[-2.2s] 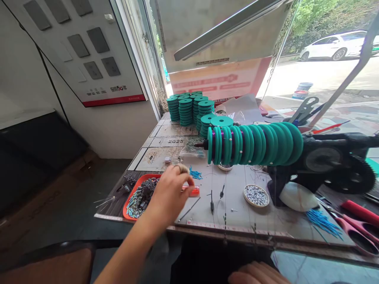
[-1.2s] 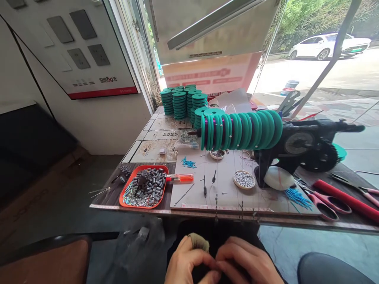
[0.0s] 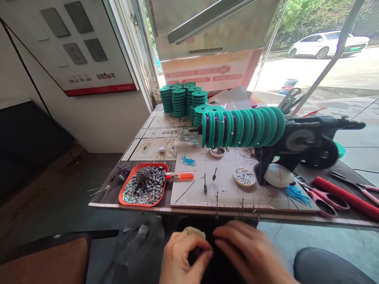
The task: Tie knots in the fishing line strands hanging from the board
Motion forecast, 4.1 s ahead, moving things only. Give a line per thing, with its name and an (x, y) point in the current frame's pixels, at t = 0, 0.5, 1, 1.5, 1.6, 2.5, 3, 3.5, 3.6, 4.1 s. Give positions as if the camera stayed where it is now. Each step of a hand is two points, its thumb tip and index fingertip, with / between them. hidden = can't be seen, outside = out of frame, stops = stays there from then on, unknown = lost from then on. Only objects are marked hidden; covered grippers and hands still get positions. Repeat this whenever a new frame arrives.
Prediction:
left hand: (209, 250)/(211, 254) (201, 242)/(202, 243) (208, 255)/(208, 247) (204, 255)/(205, 252) (205, 256)/(206, 253) (215, 283)/(213, 280) (216, 282)/(212, 281) stops
right hand: (225, 231)/(218, 235) (227, 193)/(222, 198) (234, 189)/(227, 186) (242, 195)/(232, 194) (242, 195)/(233, 196) (237, 273)/(226, 270) (218, 283)/outside (217, 281)/outside stops

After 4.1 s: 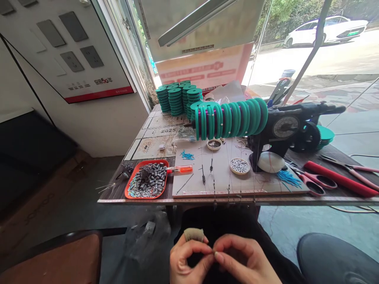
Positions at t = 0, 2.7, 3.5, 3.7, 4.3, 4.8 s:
left hand: (213, 257)/(211, 256) (211, 250)/(210, 253) (201, 251)/(210, 255) (207, 253)/(209, 251) (199, 253)/(206, 259) (200, 244)/(200, 250)
right hand: (214, 254)/(212, 260) (215, 252)/(216, 262) (218, 258)/(217, 267) (216, 253)/(217, 265) (212, 258)/(213, 268) (222, 183)/(223, 190)

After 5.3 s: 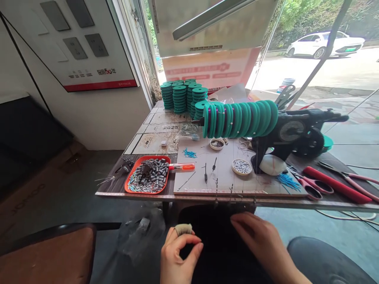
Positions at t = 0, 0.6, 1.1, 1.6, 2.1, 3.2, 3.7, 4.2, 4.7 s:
left hand: (201, 242)/(201, 245) (204, 243)/(203, 246) (205, 247)/(203, 246) (203, 246)/(202, 250) (200, 242)/(197, 243) (206, 252)/(206, 262) (203, 253)/(205, 263) (201, 252)/(203, 262) (198, 252)/(200, 263)
right hand: (235, 220)/(232, 223) (219, 216)/(217, 220) (210, 228)/(210, 238) (205, 252)/(202, 251) outside (204, 250)/(200, 260) (206, 249)/(202, 259) (207, 254)/(203, 259) (207, 254)/(203, 259)

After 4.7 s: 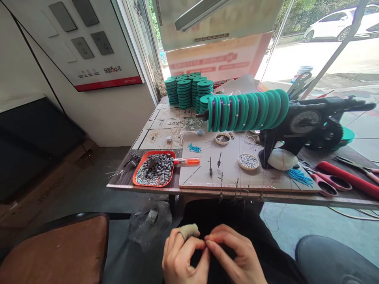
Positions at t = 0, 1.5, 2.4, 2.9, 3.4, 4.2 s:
left hand: (202, 242)/(203, 251) (214, 259)/(222, 262) (197, 234)/(201, 238) (207, 242)/(204, 260) (210, 246)/(207, 256) (204, 241)/(203, 249)
right hand: (209, 243)/(206, 247) (200, 254)/(204, 246) (216, 239)/(210, 242) (217, 242)/(213, 249) (216, 241)/(214, 248) (218, 240)/(212, 246)

